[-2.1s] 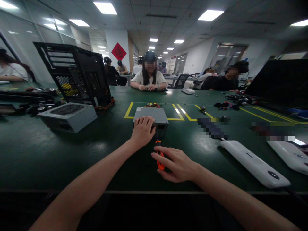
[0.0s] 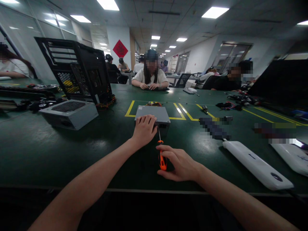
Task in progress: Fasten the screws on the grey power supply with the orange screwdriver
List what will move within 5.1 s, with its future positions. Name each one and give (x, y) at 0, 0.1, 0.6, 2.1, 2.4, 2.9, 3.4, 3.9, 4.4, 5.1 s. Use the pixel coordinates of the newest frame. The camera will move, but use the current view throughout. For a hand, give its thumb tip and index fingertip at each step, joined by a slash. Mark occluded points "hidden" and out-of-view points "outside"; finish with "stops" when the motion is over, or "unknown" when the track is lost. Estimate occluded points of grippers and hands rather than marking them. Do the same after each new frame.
orange and black screwdriver: (162, 151) (161, 151) (162, 150) (167, 146) (168, 145) (168, 145) (168, 145) (166, 147) (165, 146) (164, 149)
right hand: (160, 173)/(159, 156) (160, 172)/(156, 155) (160, 169)/(159, 157) (166, 155)/(165, 152) (164, 158)/(163, 154) (168, 154)/(165, 153) (165, 155)/(164, 152) (163, 157)/(160, 156) (164, 157)/(161, 157) (162, 168)/(162, 158)

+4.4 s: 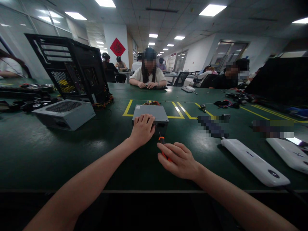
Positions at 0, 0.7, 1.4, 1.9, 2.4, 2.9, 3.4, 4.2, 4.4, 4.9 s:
orange and black screwdriver: (163, 146) (162, 149) (158, 150) (158, 150) (161, 150) (164, 148) (161, 150) (158, 151) stops
right hand: (162, 157)/(159, 157) (160, 168)/(161, 158) (158, 171)/(154, 159) (157, 172)/(156, 158) (158, 172)/(160, 157) (159, 168)/(161, 153) (157, 170)/(161, 156) (157, 172)/(154, 156) (156, 175)/(157, 157) (158, 174)/(156, 159)

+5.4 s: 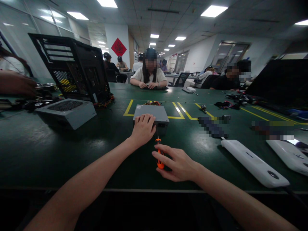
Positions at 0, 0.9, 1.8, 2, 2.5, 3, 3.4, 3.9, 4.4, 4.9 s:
orange and black screwdriver: (159, 150) (159, 149) (163, 149) (161, 149) (164, 148) (161, 149) (162, 149) (161, 150) (158, 150) (164, 145)
right hand: (158, 170)/(155, 156) (158, 170)/(157, 154) (158, 167)/(163, 155) (159, 163)/(157, 151) (160, 161)/(160, 153) (160, 169)/(159, 153) (159, 172)/(160, 156) (158, 171)/(160, 156) (157, 170)/(155, 159) (162, 165)/(163, 156)

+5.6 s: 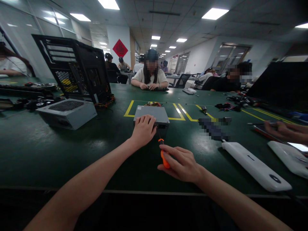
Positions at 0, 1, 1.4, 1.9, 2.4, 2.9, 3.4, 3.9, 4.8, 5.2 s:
orange and black screwdriver: (163, 150) (168, 146) (170, 144) (170, 145) (170, 145) (168, 146) (170, 145) (168, 145) (170, 144) (171, 143)
right hand: (161, 167)/(162, 158) (166, 156)/(166, 152) (170, 152)/(165, 150) (169, 151)/(166, 150) (167, 154)/(166, 151) (168, 155)/(164, 154) (168, 153)/(164, 152) (167, 155)/(163, 152) (170, 153)/(166, 150) (170, 152)/(167, 148)

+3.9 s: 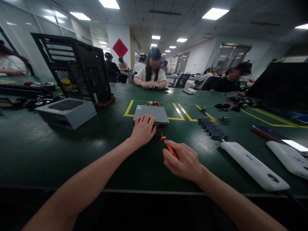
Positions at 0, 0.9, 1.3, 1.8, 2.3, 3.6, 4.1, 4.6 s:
right hand: (166, 155)/(162, 151) (169, 153)/(165, 149) (169, 152)/(166, 147) (169, 151)/(167, 147) (169, 152)/(166, 149) (169, 152)/(167, 148) (169, 151)/(166, 148) (168, 156)/(163, 153)

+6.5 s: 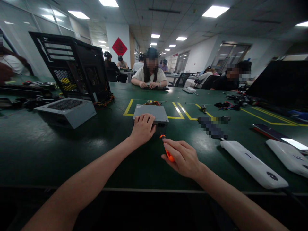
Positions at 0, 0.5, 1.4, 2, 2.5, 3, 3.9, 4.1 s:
right hand: (164, 156)/(164, 147) (164, 158)/(160, 152) (167, 153)/(165, 148) (168, 152)/(166, 149) stops

